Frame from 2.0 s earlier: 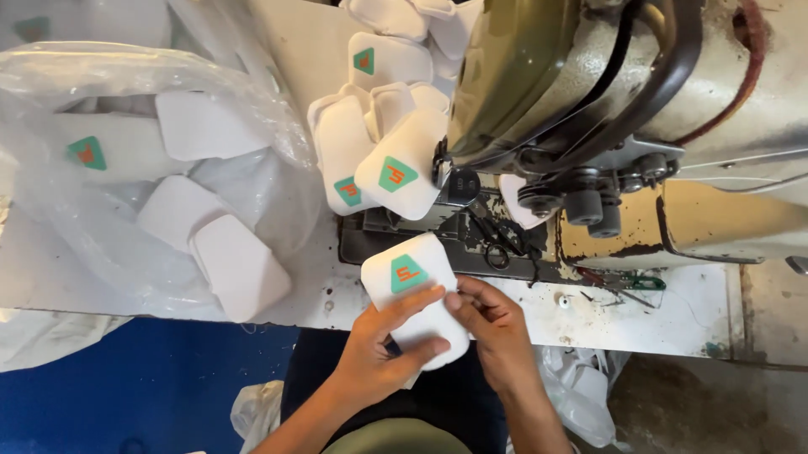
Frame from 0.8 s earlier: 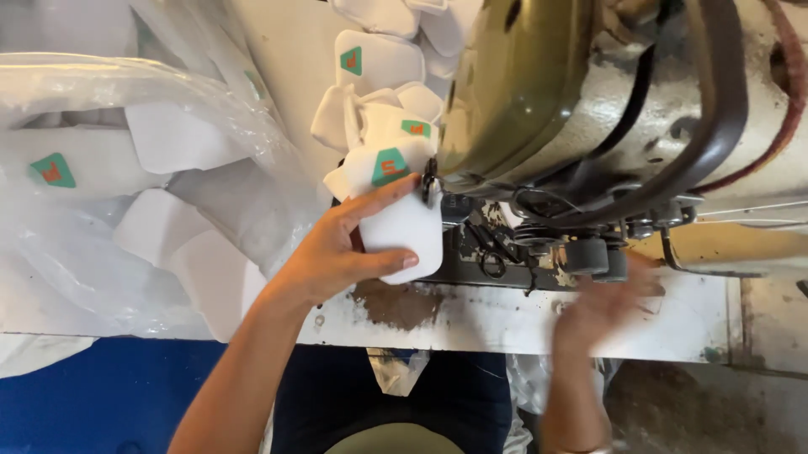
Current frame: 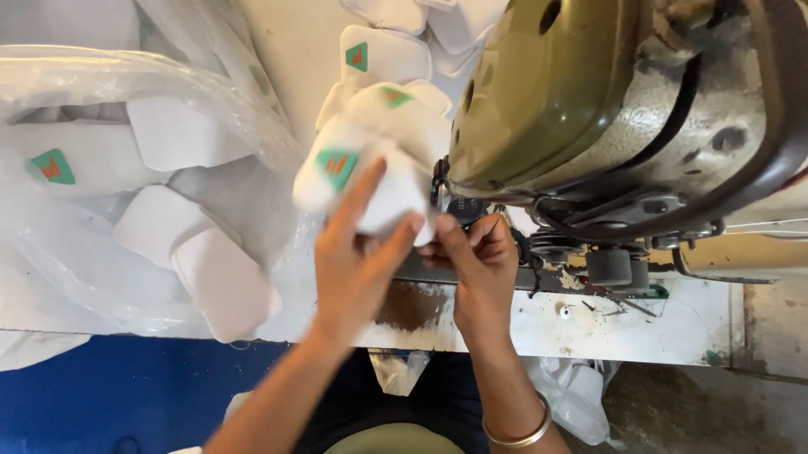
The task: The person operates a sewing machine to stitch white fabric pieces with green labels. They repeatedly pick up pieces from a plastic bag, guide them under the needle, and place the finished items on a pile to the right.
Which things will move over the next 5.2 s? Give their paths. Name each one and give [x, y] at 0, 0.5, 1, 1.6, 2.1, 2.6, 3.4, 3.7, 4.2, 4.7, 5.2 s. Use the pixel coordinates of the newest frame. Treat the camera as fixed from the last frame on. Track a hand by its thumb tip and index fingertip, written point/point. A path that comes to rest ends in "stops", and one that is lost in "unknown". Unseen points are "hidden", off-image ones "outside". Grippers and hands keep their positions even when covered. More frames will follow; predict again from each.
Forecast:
white fabric piece with green label: [366, 187] [385, 231] [399, 192] stops
white fabric piece with green label: [225, 284] [225, 284] [225, 284] [225, 284] [201, 295] [330, 397] [404, 357] [415, 364] [402, 353] [414, 370] [409, 311]
left hand: [423, 230]/[396, 164] [399, 287]/[389, 259] [426, 243]/[415, 203] [345, 284]/[305, 235] [245, 339]/[233, 301] [294, 391]/[290, 350] [410, 397]/[421, 350] [428, 400]/[440, 355] [417, 377]/[410, 318] [436, 413]/[430, 349] [453, 372]/[440, 307]
right hand: [449, 221]/[473, 242] [445, 231]/[468, 245] [573, 256]/[596, 265] [736, 298]/[774, 315] [406, 349]/[420, 324] [370, 413]/[382, 352] [448, 362]/[435, 343] [461, 346]/[444, 345] [443, 387]/[438, 348] [463, 372]/[452, 354] [466, 303]/[459, 289]

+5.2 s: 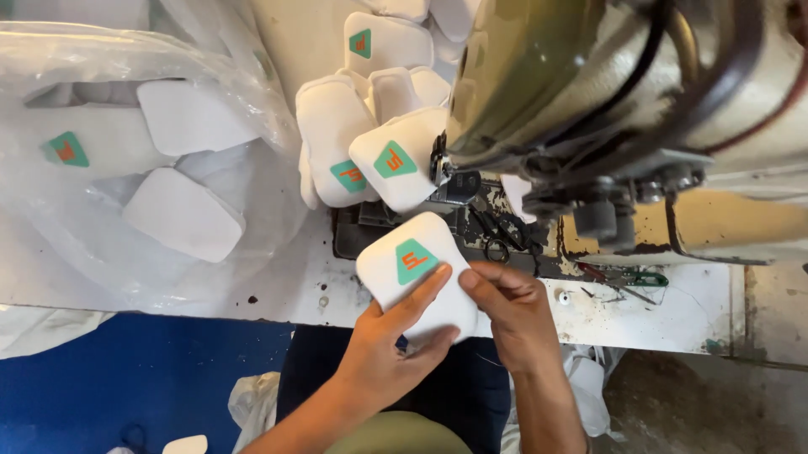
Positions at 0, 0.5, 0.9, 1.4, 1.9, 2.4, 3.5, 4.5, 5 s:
white fabric piece with green label: [417, 280] [413, 208] [415, 195] [408, 186] [396, 147] [378, 164] [405, 173] [405, 164] [405, 164]
clear plastic bag of fabric pieces: [141, 151] [141, 151] [141, 151] [141, 151] [141, 151] [141, 151] [141, 151] [141, 151] [85, 216]
left hand: [456, 335]/[445, 270] [455, 250]/[430, 185] [439, 244]/[430, 171] [423, 235]/[425, 159] [413, 184]/[424, 122] [371, 184]/[350, 153] [425, 203]/[418, 161] [21, 187]/outside outside/[13, 387]
right hand: [471, 278]/[464, 266] [464, 194]/[492, 215] [782, 262]/outside [563, 244]/[588, 244] [443, 197]/[466, 222] [445, 202]/[472, 226] unknown

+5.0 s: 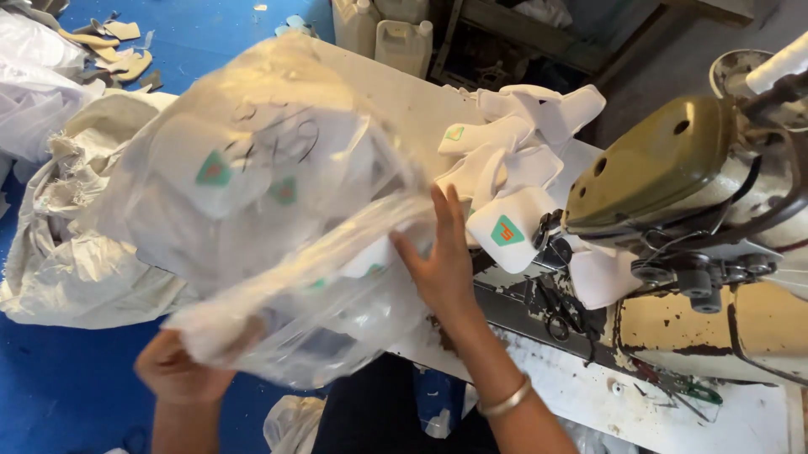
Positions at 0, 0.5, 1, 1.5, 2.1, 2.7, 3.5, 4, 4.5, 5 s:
white fabric piece with green label: hidden hidden hidden hidden [373, 286] [358, 261] [442, 372] [496, 373] [517, 289] [522, 258]
clear plastic bag of fabric pieces: [265, 214] [275, 201] [295, 180] [304, 213] [297, 192] [293, 182] stops
left hand: [190, 337]/[226, 330] [267, 261]/[266, 242] [246, 238]/[202, 205] [209, 172]/[213, 150] [262, 153]/[260, 151] [368, 295]/[330, 265] [457, 354]/[421, 296] [521, 400]/[532, 371] [570, 339]/[563, 282] [554, 304]/[549, 244]
right hand: [394, 239]/[435, 187] [439, 175]/[424, 179] [415, 191]/[450, 165] [440, 145]/[434, 157] [401, 228]/[433, 199] [441, 273]/[448, 257] [482, 392]/[470, 369] [545, 388]/[530, 372] [564, 291]/[571, 285] [796, 376]/[799, 388]

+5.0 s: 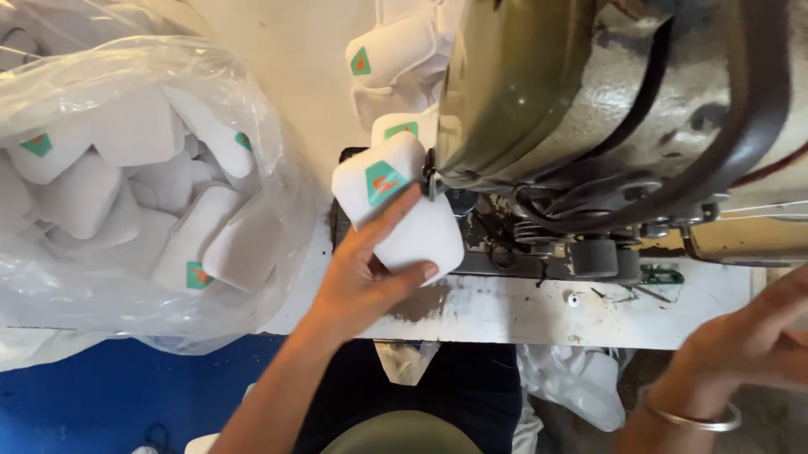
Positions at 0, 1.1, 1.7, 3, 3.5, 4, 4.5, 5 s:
white fabric piece with green label: [399, 209] [396, 169] [368, 200] [405, 162] [405, 162] [405, 162] [405, 162] hidden
white fabric piece with green label: [246, 242] [246, 242] [246, 242] [230, 236] [313, 375] [376, 354] [399, 252] [398, 203]
left hand: [432, 271]/[415, 190] [408, 217]/[419, 146] [361, 228]/[337, 196] [250, 246]/[230, 223] [255, 375]/[264, 374] [385, 404]/[390, 363] [453, 306]/[425, 242] [429, 259]/[420, 188]
right hand: [766, 276]/[771, 288] [444, 218]/[472, 243] [445, 222]/[471, 247] unknown

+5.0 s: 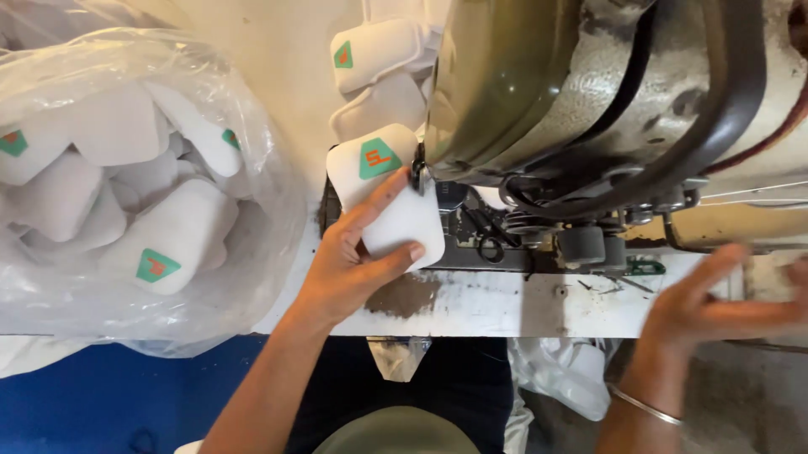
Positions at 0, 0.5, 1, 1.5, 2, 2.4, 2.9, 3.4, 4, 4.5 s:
white fabric piece with green label: [386, 198] [388, 196] [375, 168] [351, 195] [376, 224] [379, 192] [392, 171] stops
white fabric piece with green label: [170, 236] [170, 236] [170, 236] [170, 236] [170, 236] [170, 236] [183, 236] [280, 356] [391, 324] [400, 231]
left hand: [418, 251]/[407, 181] [404, 245]/[406, 170] [395, 202]/[399, 136] [341, 214]/[315, 183] [402, 272]/[389, 237] [397, 222]/[386, 183] [212, 247]/[148, 224] [239, 380]/[170, 316] [416, 387]/[413, 332] [440, 282]/[410, 206]
right hand: [743, 254]/[783, 261] [465, 231]/[464, 240] [425, 210]/[448, 234] [427, 214]/[455, 238] [422, 225]/[451, 241] [709, 254]/[756, 274] [688, 268]/[726, 275] [340, 388]/[351, 322] [436, 337]/[425, 316] [477, 229]/[504, 222]

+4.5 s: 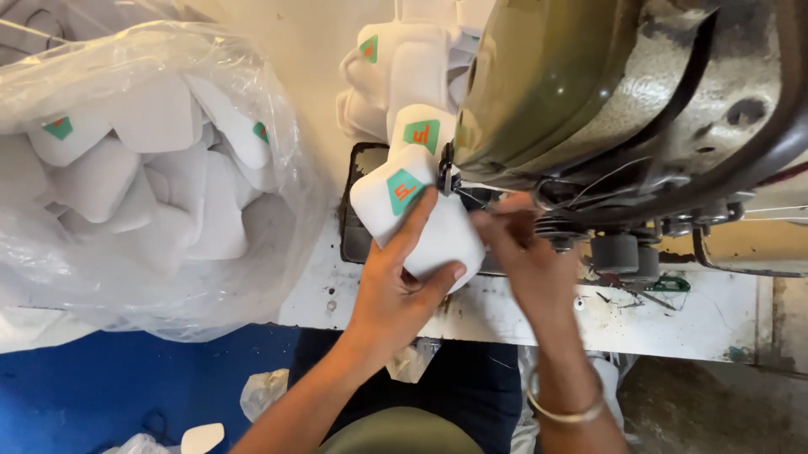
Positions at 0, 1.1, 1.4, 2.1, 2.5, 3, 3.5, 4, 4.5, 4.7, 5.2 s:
white fabric piece with green label: [418, 219] [402, 190] [404, 166] [395, 233] [401, 202] [417, 182] [413, 169] stops
white fabric piece with green label: [155, 113] [155, 113] [155, 113] [155, 113] [155, 113] [155, 113] [158, 128] [376, 306] [400, 359] [394, 343] [423, 298]
left hand: [459, 271]/[432, 193] [415, 243]/[429, 163] [411, 215]/[429, 143] [411, 288]/[401, 253] [431, 254]/[417, 212] [418, 227]/[420, 190] [178, 157]/[47, 130] [373, 391]/[369, 390] [391, 384]/[410, 346] [397, 367]/[393, 317] [462, 370]/[452, 306]
right hand: [496, 220]/[524, 215] [442, 226]/[470, 248] [442, 219]/[471, 247] [445, 229]/[475, 246] [503, 254]/[526, 257] [751, 300]/[803, 311] [563, 288]/[579, 282] [392, 340]/[375, 314] [432, 357]/[406, 341] [426, 387]/[414, 368] [471, 302]/[467, 284]

